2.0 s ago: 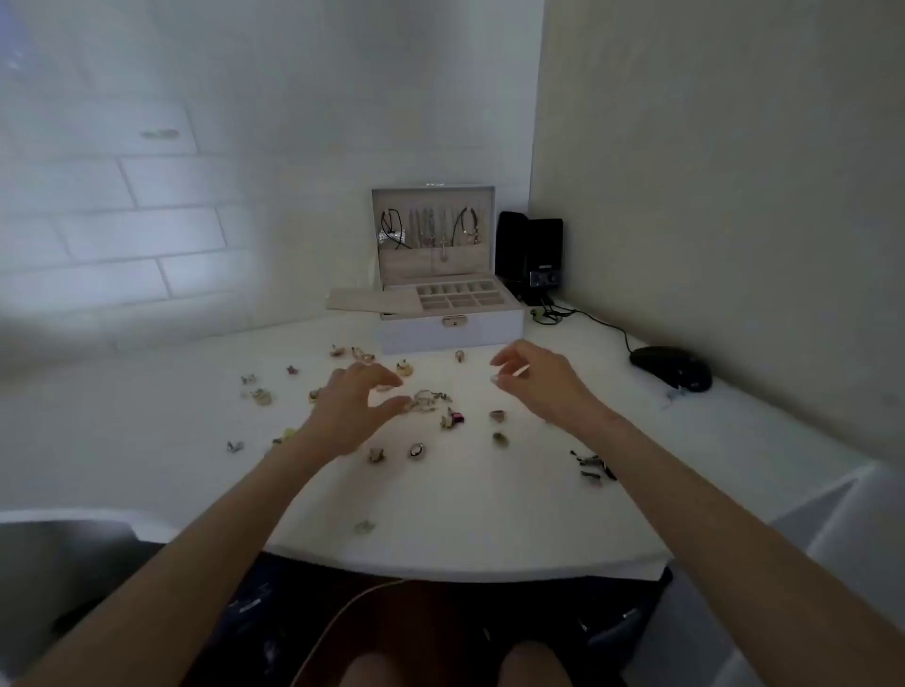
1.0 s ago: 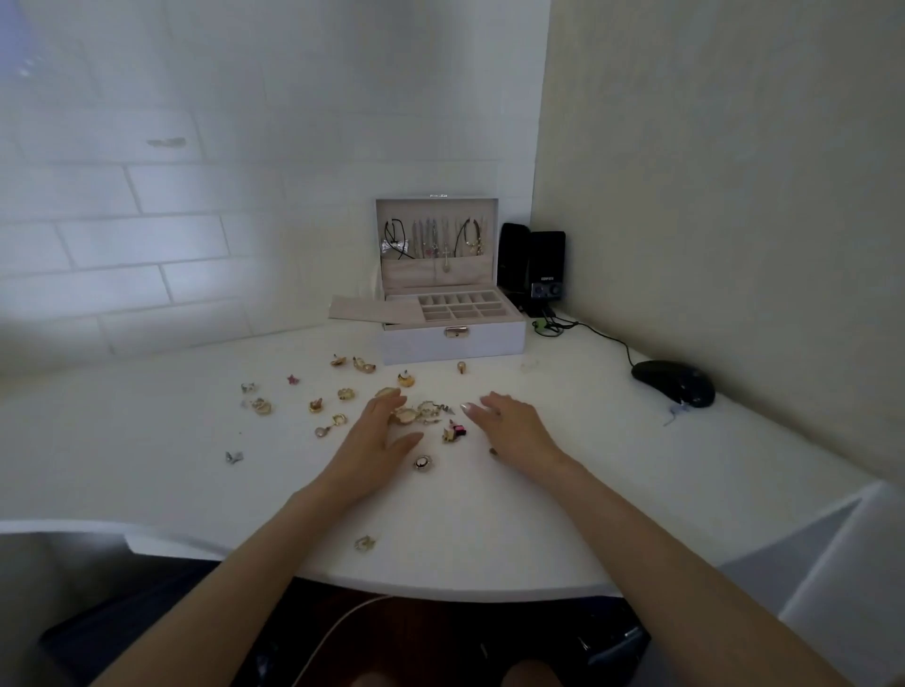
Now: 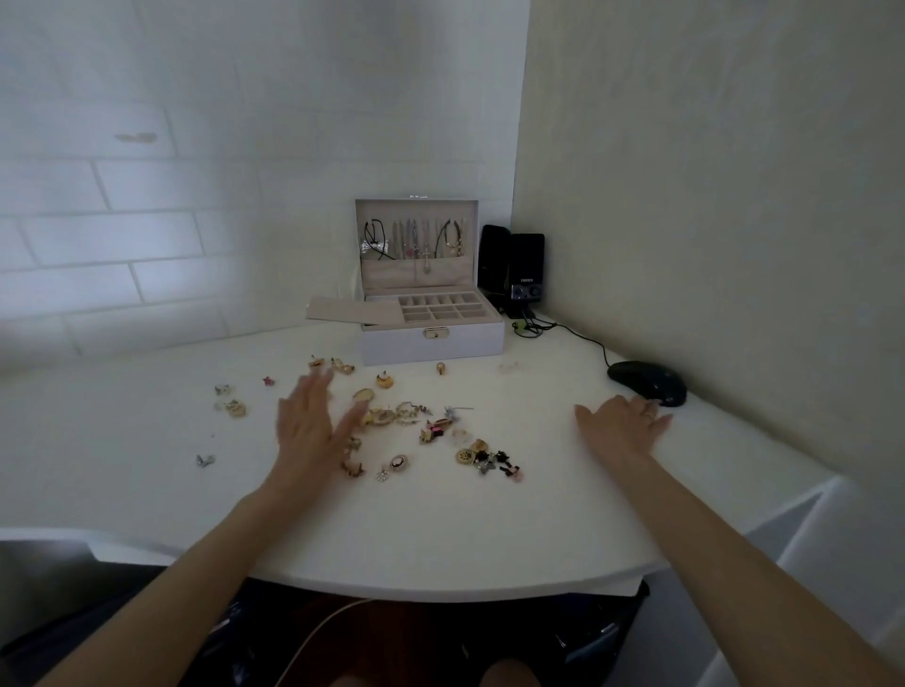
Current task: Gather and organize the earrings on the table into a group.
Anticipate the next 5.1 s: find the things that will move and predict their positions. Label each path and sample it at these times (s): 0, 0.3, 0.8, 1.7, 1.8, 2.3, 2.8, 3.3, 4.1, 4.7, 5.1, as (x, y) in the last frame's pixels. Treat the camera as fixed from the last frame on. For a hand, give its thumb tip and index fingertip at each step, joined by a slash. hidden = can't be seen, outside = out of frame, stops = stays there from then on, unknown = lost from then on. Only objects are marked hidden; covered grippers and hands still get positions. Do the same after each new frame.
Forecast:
black and white cameo earring: (399, 462) (399, 462) (399, 462) (399, 462) (399, 462) (399, 462) (399, 462) (410, 459) (431, 453) (446, 466) (446, 466)
black flower drop earrings: (499, 463) (499, 463) (499, 463) (499, 463) (499, 463) (499, 463) (499, 463) (499, 463) (468, 434) (471, 443) (471, 443)
chunky gold square earring: (353, 469) (353, 469) (353, 469) (353, 469) (353, 469) (353, 469) (353, 469) (353, 469) (353, 469) (353, 469) (407, 481)
light pink gem earring: hidden (344, 462) (344, 462) (344, 462) (344, 462) (344, 462) (344, 462) hidden hidden (351, 479) hidden
yellow petal earring: hidden hidden (345, 445) (345, 445) (345, 445) (345, 445) (342, 443) hidden hidden (369, 487) hidden
left hand: (361, 403)/(330, 365) (268, 402)/(207, 398) (333, 400)/(320, 375) (327, 352)/(318, 347) (328, 349)/(325, 346) (397, 376)/(410, 387) (347, 497)/(356, 389) (434, 447)/(417, 382) (438, 370)/(465, 410) (367, 513)/(391, 404) (420, 471)/(413, 420)
right hand: (583, 409)/(624, 404) (516, 401)/(525, 427) (489, 376)/(506, 360) (424, 366)/(414, 371) (426, 363)/(414, 374) (427, 358)/(414, 367) (463, 380)/(480, 381) (438, 388)/(442, 395) (470, 461)/(459, 413) (470, 410)/(460, 402) (437, 426)/(430, 411)

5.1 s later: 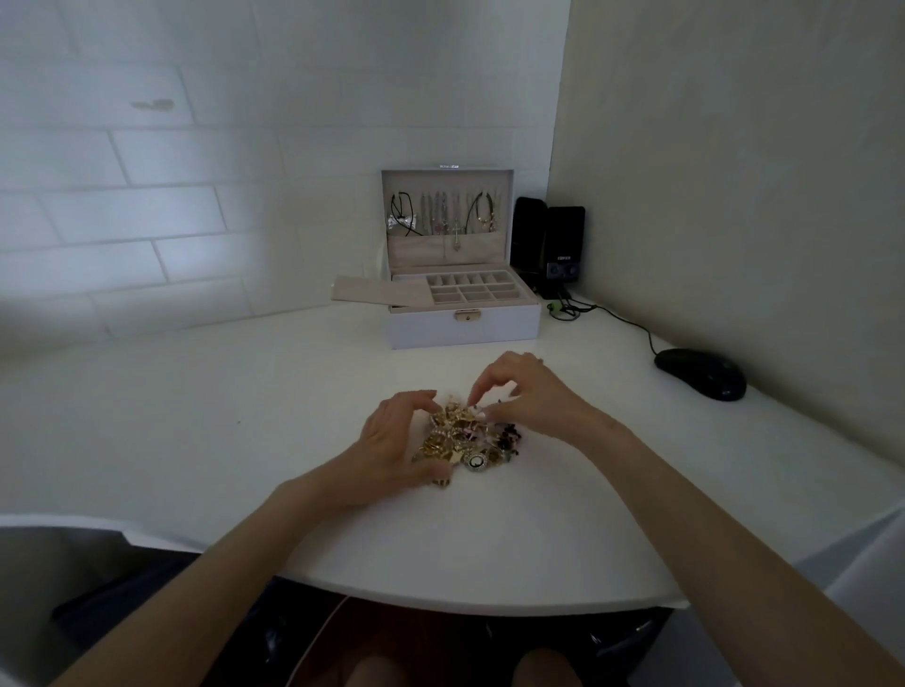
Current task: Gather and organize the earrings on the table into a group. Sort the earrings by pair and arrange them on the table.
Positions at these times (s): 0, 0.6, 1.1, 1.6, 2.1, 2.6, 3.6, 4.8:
pink oval earring: hidden hidden hidden hidden hidden (431, 402) (408, 366) (417, 347)
pink oval earring: hidden hidden hidden hidden (466, 403) (474, 402) (443, 357) (436, 349)
left hand: (456, 472)/(446, 412) (449, 447)/(435, 440) (462, 454)/(448, 450) (471, 455)/(465, 451) (455, 409)/(439, 412) (442, 400)/(444, 388) (410, 365)/(405, 361) (423, 351)/(414, 346)
right hand: (471, 419)/(465, 403) (454, 408)/(453, 404) (457, 423)/(452, 414) (461, 424)/(464, 419) (468, 411)/(464, 391) (472, 405)/(454, 392) (445, 366)/(443, 351) (436, 350)/(435, 341)

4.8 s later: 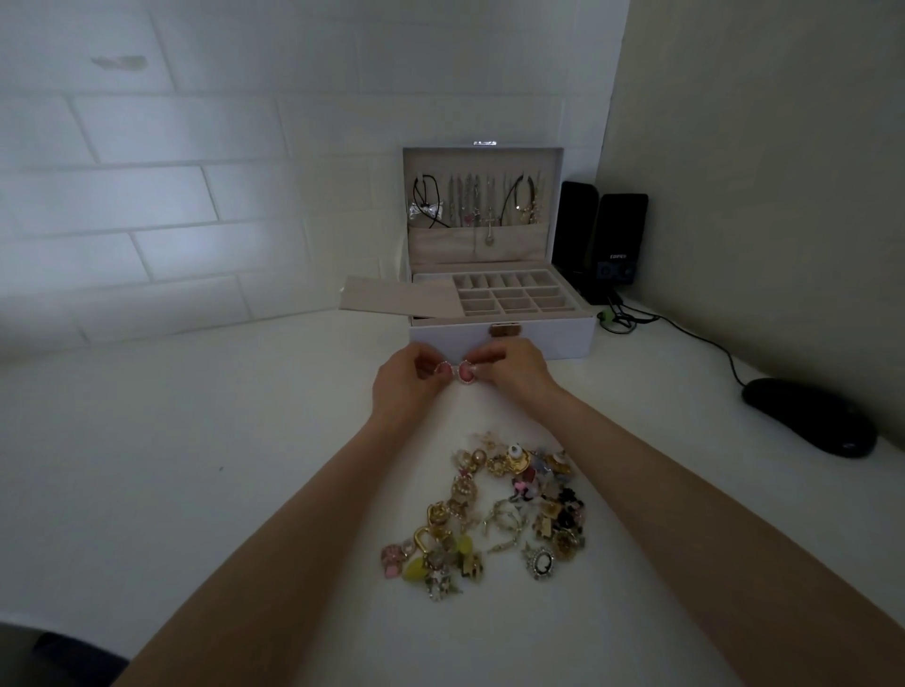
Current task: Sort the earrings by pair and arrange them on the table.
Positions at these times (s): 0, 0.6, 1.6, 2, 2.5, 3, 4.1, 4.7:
orange and gold flower earring: (518, 456) (518, 456) (507, 421) (491, 415) (455, 408) hidden (452, 392) (453, 395)
orange and gold flower earring: (560, 465) (560, 465) (560, 465) (560, 465) (559, 465) (528, 396) (472, 391) (476, 394)
left hand: (450, 372)/(439, 365) (437, 377)/(423, 370) (521, 432)/(514, 414) (502, 423)/(508, 408) (480, 415)/(456, 413) (468, 406)/(446, 402) (451, 388)/(435, 379) (493, 492)/(491, 456)
right hand: (466, 370)/(464, 358) (477, 372)/(479, 357) (511, 440)/(513, 419) (536, 445)/(534, 418) (559, 473)/(548, 454) (531, 403)/(525, 392) (476, 393)/(476, 373) (504, 483)/(489, 459)

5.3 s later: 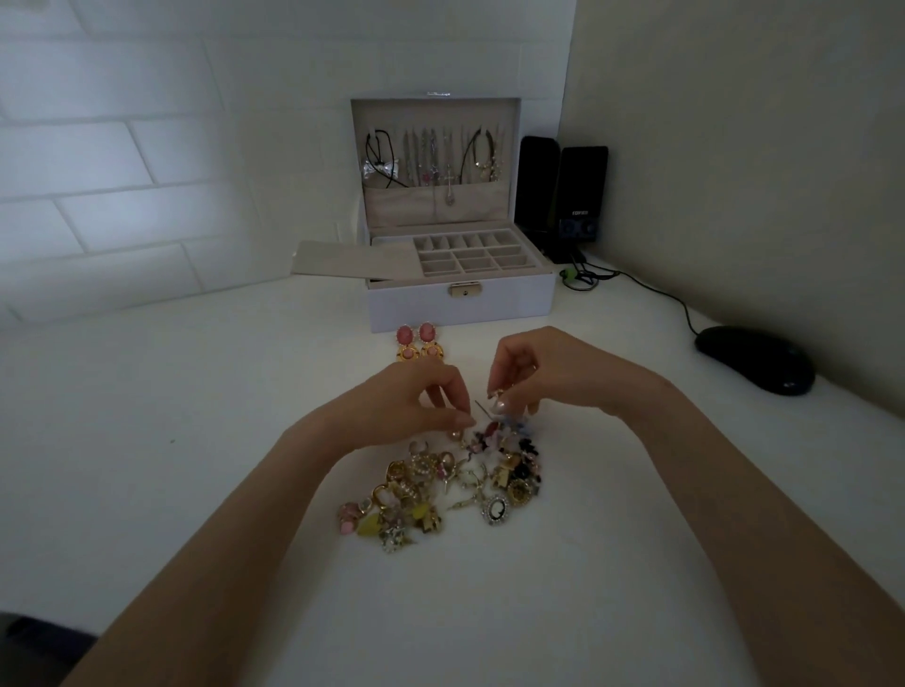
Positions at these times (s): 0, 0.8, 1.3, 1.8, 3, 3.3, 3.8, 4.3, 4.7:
small gold hoop earring: hidden hidden hidden (419, 464) (415, 380) (421, 383) (415, 390) stops
small gold hoop earring: (499, 401) (510, 400) (493, 398) (467, 418) (443, 381) stops
round gold medallion earring: (520, 490) (520, 490) (520, 490) (520, 490) (520, 490) (520, 490) (520, 490) (520, 490) (554, 527)
black flower drop earrings: (526, 458) (526, 458) (526, 458) (526, 458) (526, 458) (526, 458) (526, 458) (526, 458) (557, 485)
yellow petal earring: (420, 510) (420, 510) (420, 510) (420, 510) (420, 510) (420, 510) (420, 510) (420, 510) (419, 534)
left hand: (476, 420)/(472, 415) (483, 432)/(473, 414) (469, 464)/(465, 454) (418, 459)/(416, 456) (409, 365)/(402, 362) (425, 377)/(410, 362) (413, 422)/(405, 411) (422, 454)/(424, 443) (451, 470)/(453, 464)
right hand: (499, 412)/(493, 393) (506, 408)/(494, 398) (491, 405)/(482, 395) (468, 427)/(448, 414) (439, 389)/(441, 367) (433, 374)/(442, 363) (443, 435)/(420, 425) (456, 455)/(439, 446) (485, 482)/(471, 473)

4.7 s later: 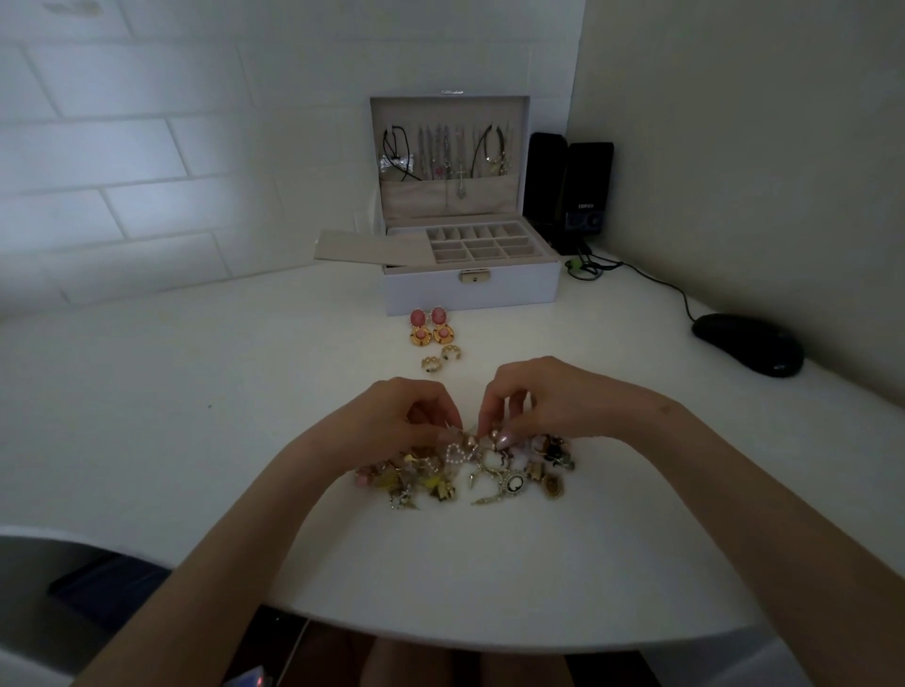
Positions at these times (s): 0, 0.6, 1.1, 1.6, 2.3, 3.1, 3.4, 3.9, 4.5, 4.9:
large gold open hoop earring: (488, 487) (483, 482) (479, 477) (433, 396) (437, 384) (436, 386) (425, 383) stops
large gold open hoop earring: (495, 460) (500, 456) (504, 452) (509, 383) (467, 384) (467, 384) (458, 381) stops
black and white cameo earring: (515, 483) (515, 483) (515, 483) (515, 483) (515, 483) (515, 483) (515, 483) (515, 483) (533, 513) (535, 519)
round gold medallion earring: (552, 484) (572, 503) stops
black flower drop earrings: (556, 450) (567, 454) (576, 457) (576, 457) (576, 457) (576, 457) (576, 457) (578, 459) (570, 474) (567, 475)
pale blue butterfly earring: (536, 391) (536, 391) (536, 391) (536, 391) (536, 391) (536, 391) (544, 398) (558, 412) hidden hidden
chunky gold square earring: (444, 490) (444, 490) (444, 490) (444, 490) (444, 490) (444, 490) (444, 490) (444, 490) (477, 534) (480, 544)
yellow petal earring: (431, 482) hidden hidden (422, 502) (422, 502) (422, 502) (422, 502) (422, 502) (461, 511) (464, 520)
silver star earring: (403, 497) hidden hidden (392, 504) (392, 504) (392, 504) (392, 504) (396, 503) (410, 531) (416, 530)
left hand: (459, 434)/(462, 430) (513, 492)/(493, 474) (482, 449)/(468, 450) (427, 388)/(423, 381) (433, 355)/(425, 351) (446, 388)/(443, 374) (422, 383)/(417, 378) (394, 494)/(386, 417) (470, 535)/(447, 466) (461, 475)/(435, 450)
right hand: (490, 444)/(478, 436) (495, 476)/(485, 452) (513, 439)/(513, 432) (504, 379)/(494, 375) (456, 364)/(477, 365) (465, 381)/(466, 358) (457, 393)/(460, 367) (541, 442)/(526, 393) (527, 482)/(485, 436) (539, 450)/(508, 438)

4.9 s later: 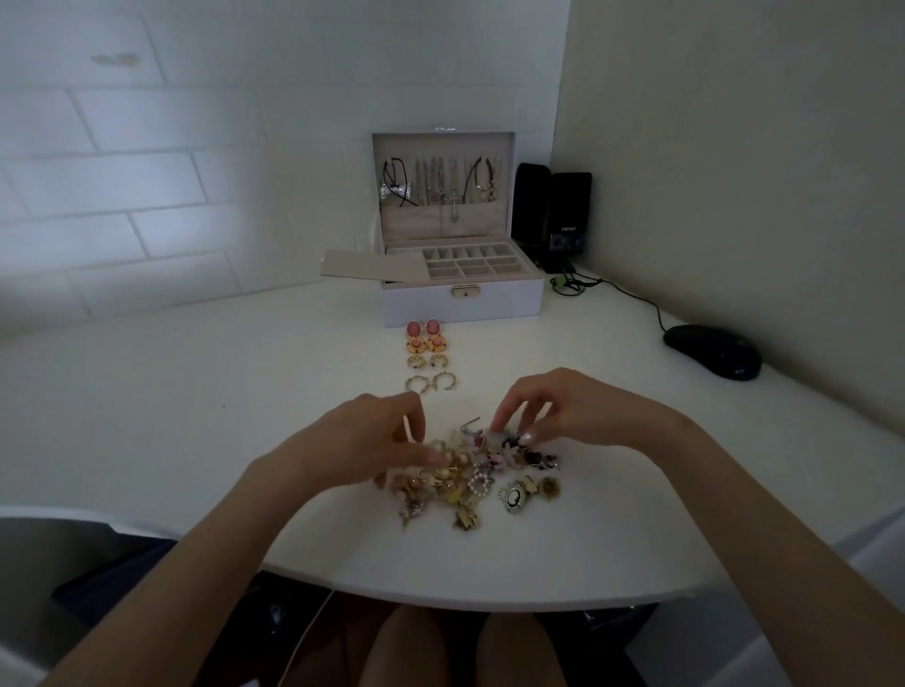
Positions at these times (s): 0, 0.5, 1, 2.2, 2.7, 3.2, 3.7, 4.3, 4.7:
yellow petal earring: (452, 494) (452, 494) (452, 494) (452, 494) (452, 494) (452, 494) (452, 494) (442, 519) (446, 517)
left hand: (450, 461)/(427, 441) (442, 452)/(439, 440) (435, 455)/(432, 445) (423, 447)/(419, 436) (440, 442)/(443, 430) (478, 476)/(481, 472) (441, 466)/(446, 459) (421, 474)/(424, 464) (397, 452)/(401, 448)
right hand: (521, 441)/(492, 430) (490, 443)/(474, 439) (470, 456)/(454, 453) (484, 459)/(474, 446) (548, 455)/(522, 452) (540, 450)/(515, 450) (533, 471)/(523, 464) (469, 539)/(451, 511) (475, 485)/(452, 477)

